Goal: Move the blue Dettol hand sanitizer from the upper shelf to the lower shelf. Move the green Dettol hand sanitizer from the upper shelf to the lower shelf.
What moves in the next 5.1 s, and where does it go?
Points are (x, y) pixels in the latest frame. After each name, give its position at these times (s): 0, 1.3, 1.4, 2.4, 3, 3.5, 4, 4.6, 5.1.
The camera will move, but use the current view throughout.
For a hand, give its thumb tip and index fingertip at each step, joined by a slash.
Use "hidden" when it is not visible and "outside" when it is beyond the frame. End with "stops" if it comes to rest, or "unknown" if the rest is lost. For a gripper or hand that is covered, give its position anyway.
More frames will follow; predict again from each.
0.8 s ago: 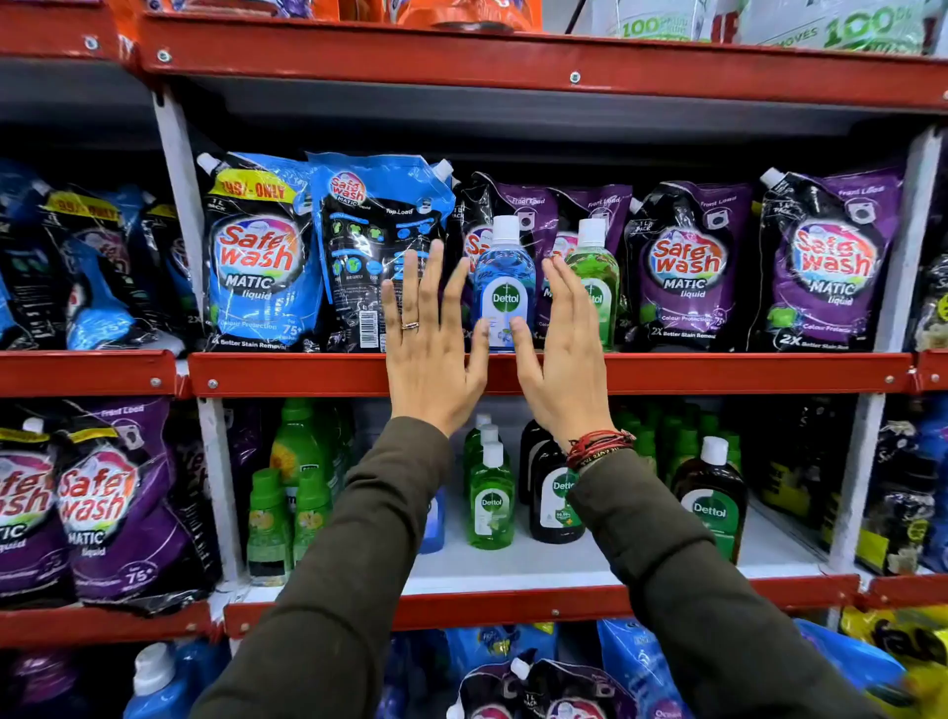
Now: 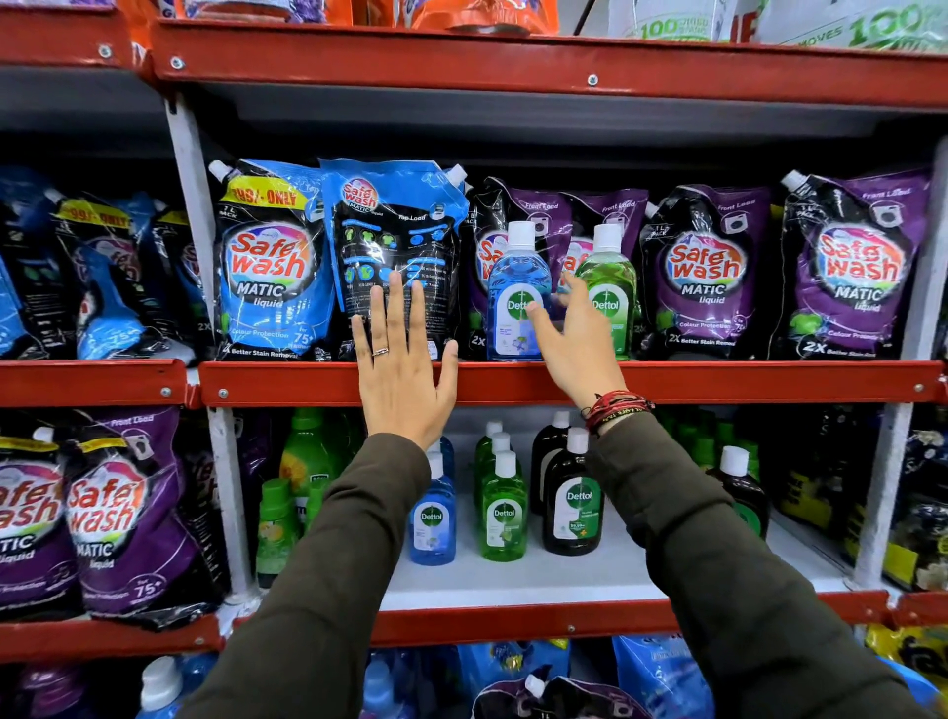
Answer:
blue Dettol bottle: (518, 298) (530, 281) (533, 279) (435, 536) (428, 541) stops
green Dettol bottle: (606, 297) (606, 297) (606, 297) (606, 297) (606, 297) (606, 297) (606, 297) (609, 278) (553, 429)
left hand: (447, 342)/(407, 287) (446, 353)/(409, 298) (446, 355)/(410, 300) (399, 595)/(383, 560) (399, 584)/(376, 540) (472, 488)/(452, 433) (524, 384)/(497, 326) (524, 385)/(498, 328) (485, 483)/(466, 430)
right hand: (533, 302)/(566, 271) (544, 298)/(547, 277) (547, 299)/(545, 279) (447, 550)/(460, 526) (444, 561)/(456, 522) (521, 453)/(537, 414) (614, 304)/(654, 271) (619, 276)/(634, 257) (564, 434)/(577, 400)

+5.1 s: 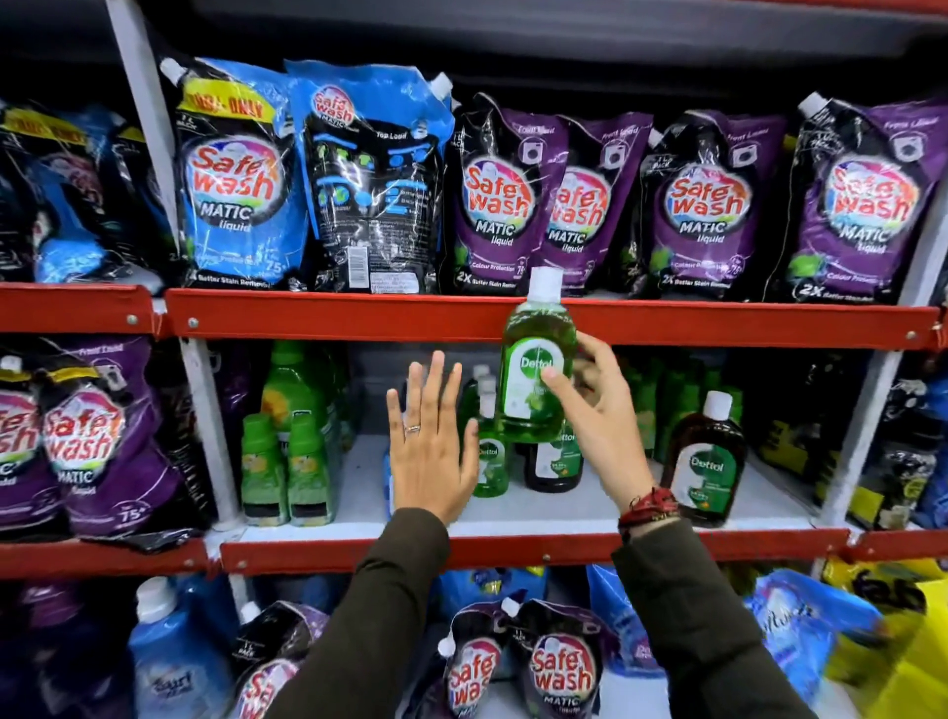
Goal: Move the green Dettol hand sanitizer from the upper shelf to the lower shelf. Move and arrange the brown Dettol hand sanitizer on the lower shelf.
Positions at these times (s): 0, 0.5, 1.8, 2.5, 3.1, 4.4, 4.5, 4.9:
green Dettol bottle: (536, 365) (498, 468) stops
brown Dettol bottle: (704, 465) (704, 465) (704, 461) (611, 447) (579, 462) (570, 462) stops
left hand: (466, 419)/(448, 365) (475, 542)/(461, 493) (475, 554)/(460, 512) (476, 556)/(459, 513) (481, 550)/(460, 505) (555, 503)/(537, 468) (524, 496)/(508, 464) (482, 481)/(464, 464)
right hand: (546, 369)/(563, 336) (510, 474)/(523, 443) (689, 450)/(741, 451) (606, 459)/(619, 431) (575, 471)/(589, 444) (604, 498)/(602, 478) (579, 497)/(573, 481) (516, 503)/(518, 480)

